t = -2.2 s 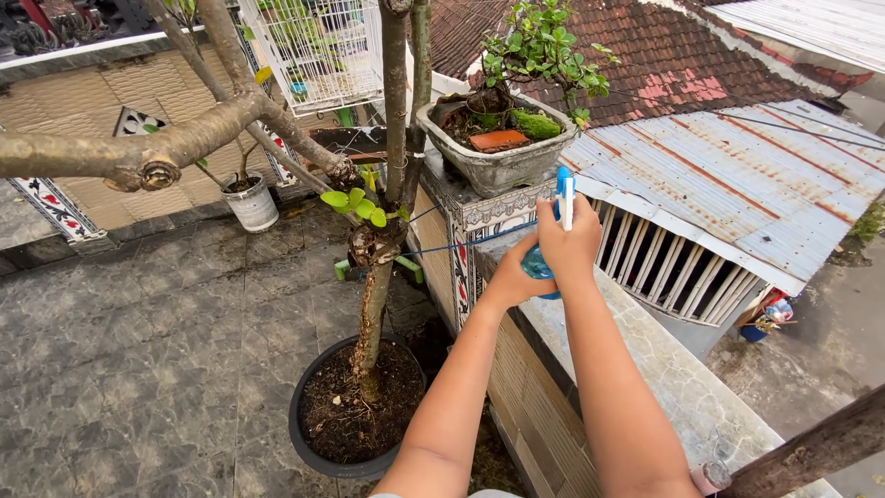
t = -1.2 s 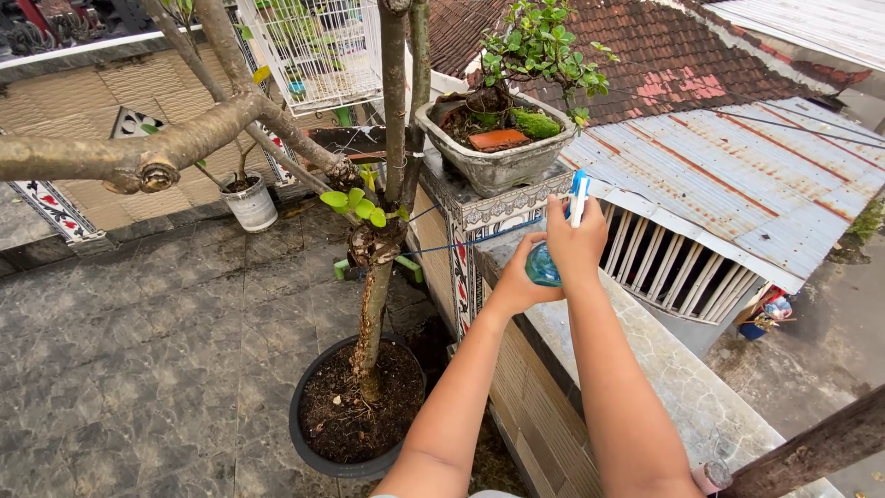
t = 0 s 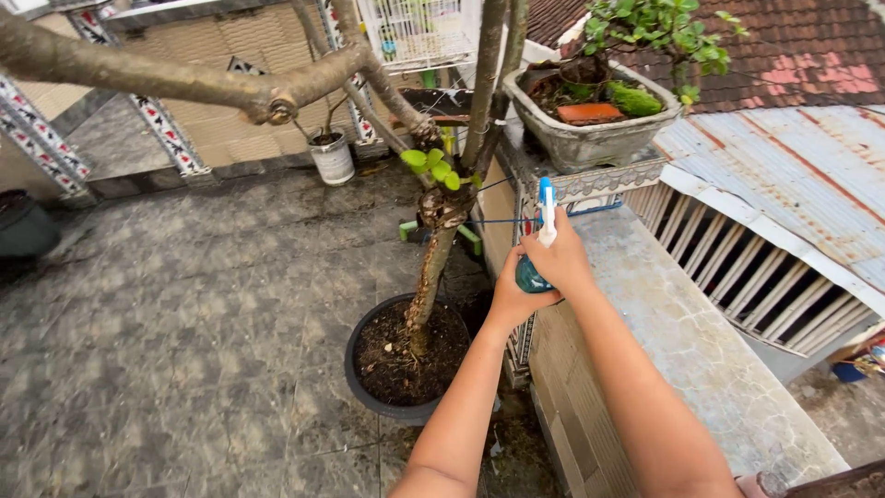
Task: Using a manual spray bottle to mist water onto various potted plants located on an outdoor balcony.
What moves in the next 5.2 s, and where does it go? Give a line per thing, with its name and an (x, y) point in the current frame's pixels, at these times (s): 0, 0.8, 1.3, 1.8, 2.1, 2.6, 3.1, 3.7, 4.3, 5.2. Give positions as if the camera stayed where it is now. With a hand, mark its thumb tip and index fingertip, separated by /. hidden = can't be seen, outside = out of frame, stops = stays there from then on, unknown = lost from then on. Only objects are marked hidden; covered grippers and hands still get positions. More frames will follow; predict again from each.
blue spray bottle with white trigger head: (541, 242) (477, 292) (486, 289) (477, 286) (478, 289) (482, 290) stops
left hand: (568, 295)/(541, 255) (506, 338)/(477, 302) (514, 339)/(487, 299) (504, 335)/(478, 298) (503, 337)/(478, 297) (507, 340)/(484, 299) (508, 344)/(484, 302) (512, 344)/(489, 302) (517, 345)/(495, 307) (509, 347)/(488, 308)
right hand: (526, 238)/(552, 211) (469, 287)/(470, 287) (475, 278)/(480, 275) (454, 271)/(467, 269) (464, 268)/(474, 275) (458, 273)/(479, 276) (468, 271)/(481, 278) (475, 269)/(487, 280) (473, 276)/(488, 277) (470, 276)/(481, 282)

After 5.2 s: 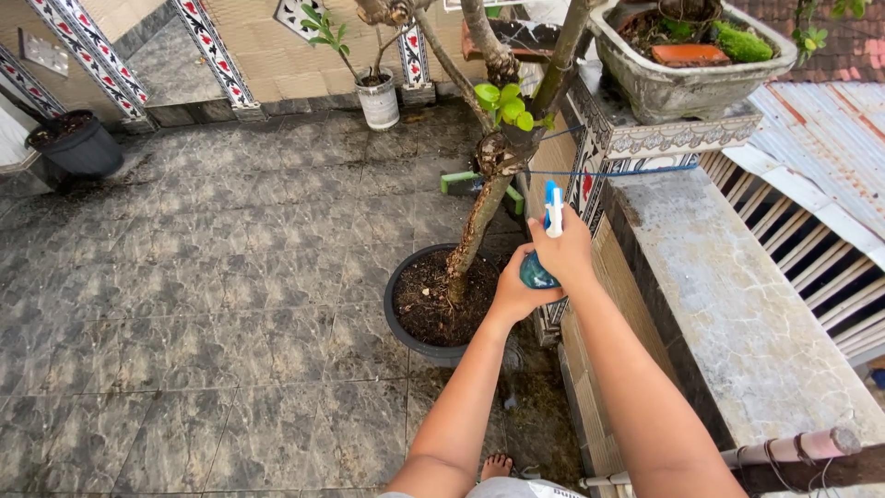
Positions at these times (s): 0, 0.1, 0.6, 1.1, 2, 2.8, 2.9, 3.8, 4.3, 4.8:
blue spray bottle with white trigger head: (548, 238) (548, 238) (544, 239) (544, 238) (546, 238) (540, 248) (538, 251) (436, 307) (249, 383) (168, 412)
left hand: (567, 291)/(546, 253) (566, 290)/(545, 253) (564, 291)/(543, 255) (563, 291)/(543, 256) (564, 291)/(544, 255) (560, 300)/(537, 261) (559, 303)/(537, 266) (460, 360)/(431, 316) (286, 432)/(253, 392) (209, 454)/(178, 421)
right hand: (534, 219)/(544, 226) (535, 220)/(545, 227) (531, 222)/(541, 228) (532, 226)/(541, 226) (527, 225)/(541, 223) (519, 229)/(537, 233) (514, 232)/(534, 233) (413, 294)/(423, 284) (216, 383)/(232, 363) (135, 412)/(151, 393)

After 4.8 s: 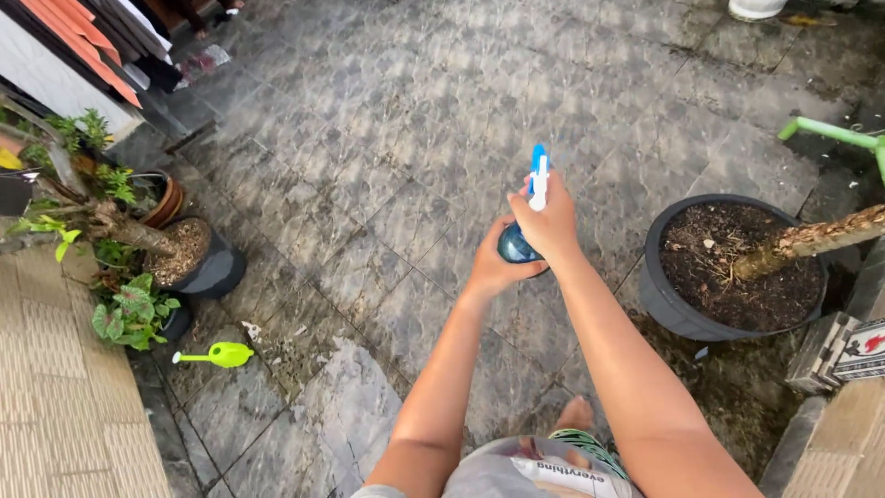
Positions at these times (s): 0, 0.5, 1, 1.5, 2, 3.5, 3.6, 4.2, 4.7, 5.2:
blue spray bottle with white trigger head: (531, 212) (623, 103) (720, 27) (822, 34) outside outside outside outside outside outside
left hand: (549, 269)/(525, 223) (633, 159)/(616, 122) (702, 78)/(705, 46) (770, 76)/(797, 52) outside (878, 24)/outside (869, 38)/outside (847, 74)/outside (850, 69)/outside (850, 67)/outside
right hand: (512, 196)/(525, 187) (613, 88)/(624, 82) (713, 7)/(732, 5) (822, 11)/(851, 13) outside outside outside outside outside outside

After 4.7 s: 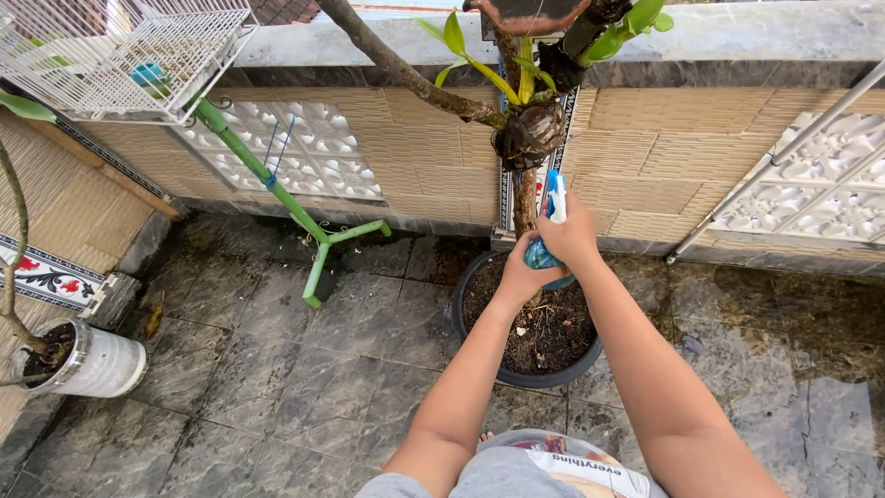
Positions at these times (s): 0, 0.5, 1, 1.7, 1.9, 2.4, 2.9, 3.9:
blue spray bottle with white trigger head: (552, 232) (555, 233) (554, 234) (494, 205) (483, 210) (464, 221) (425, 175) (375, 143)
left hand: (572, 268)/(550, 237) (573, 268)/(552, 240) (577, 269)/(553, 240) (500, 236)/(492, 209) (486, 226)/(488, 213) (471, 236)/(476, 223) (428, 184)/(446, 171) (369, 153)/(399, 146)
right hand: (543, 219)/(545, 208) (542, 222)/(546, 209) (545, 223)/(546, 210) (483, 197)/(492, 182) (475, 199)/(485, 184) (449, 210)/(463, 187) (405, 163)/(428, 150) (356, 116)/(380, 120)

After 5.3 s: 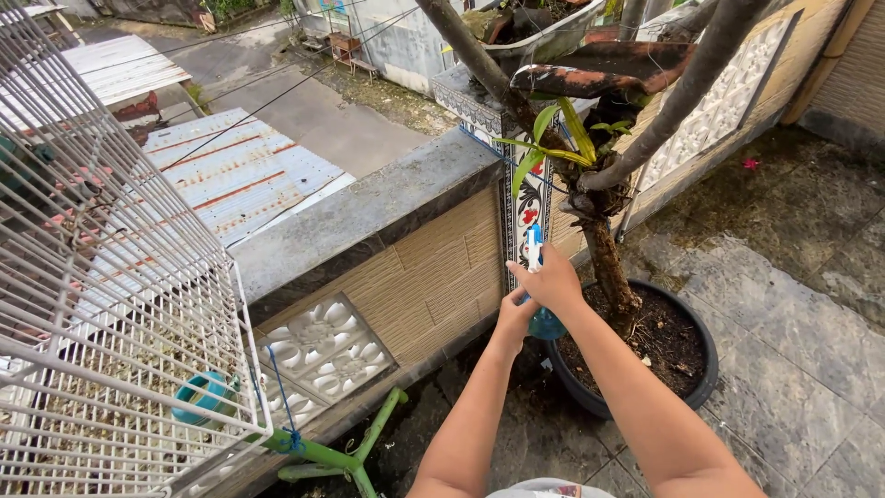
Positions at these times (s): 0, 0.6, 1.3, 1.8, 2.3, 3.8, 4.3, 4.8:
blue spray bottle with white trigger head: (538, 281) (532, 281) (540, 276) (544, 275) (549, 261) (518, 236) (519, 243) (517, 246)
left hand: (559, 283)/(542, 272) (550, 282)/(535, 271) (559, 288)/(544, 269) (560, 289)/(547, 271) (567, 270)/(555, 250) (525, 236)/(532, 230) (520, 246)/(525, 241) (520, 246)/(521, 245)
right hand: (505, 266)/(532, 257) (506, 260)/(534, 252) (510, 257)/(532, 256) (511, 254)/(536, 249) (517, 245)/(547, 230) (482, 229)/(512, 212) (482, 234)/(511, 225) (479, 237)/(507, 227)

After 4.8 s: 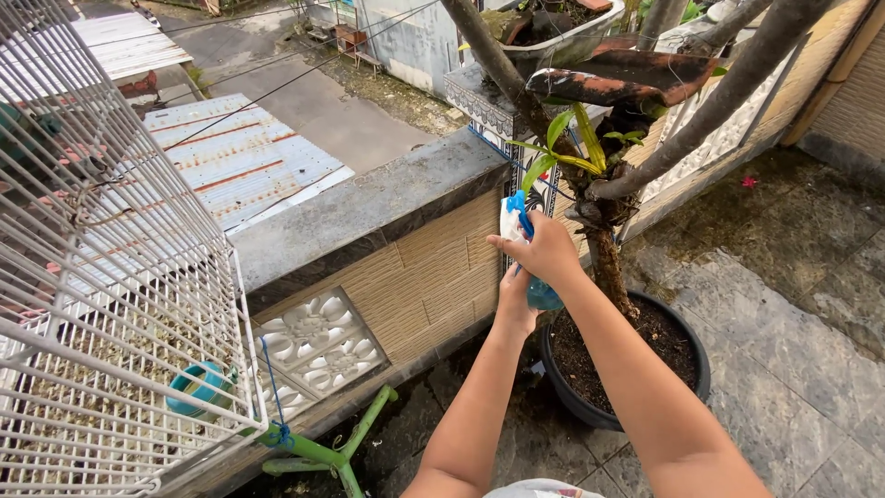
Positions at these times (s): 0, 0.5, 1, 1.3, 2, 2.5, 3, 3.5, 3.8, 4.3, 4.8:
blue spray bottle with white trigger head: (530, 252) (528, 258) (547, 265) (559, 269) (560, 272) (539, 274) (545, 272) (550, 276) (548, 280) (556, 277) (548, 277)
left hand: (533, 252)/(531, 251) (535, 259)/(527, 258) (559, 274)/(549, 270) (572, 280)/(563, 278) (575, 284)/(563, 280) (552, 285)/(541, 283) (557, 288)/(541, 275) (527, 278)/(554, 284) (533, 286)/(556, 296) stops
right hand: (494, 240)/(521, 231) (495, 244)/(522, 236) (518, 246)/(544, 243) (529, 253)/(554, 243) (526, 259)/(554, 244) (514, 259)/(537, 254) (513, 258)/(539, 245) (540, 244)/(543, 241) (534, 248)/(540, 248) (555, 239)/(550, 246) (529, 245)/(545, 255)

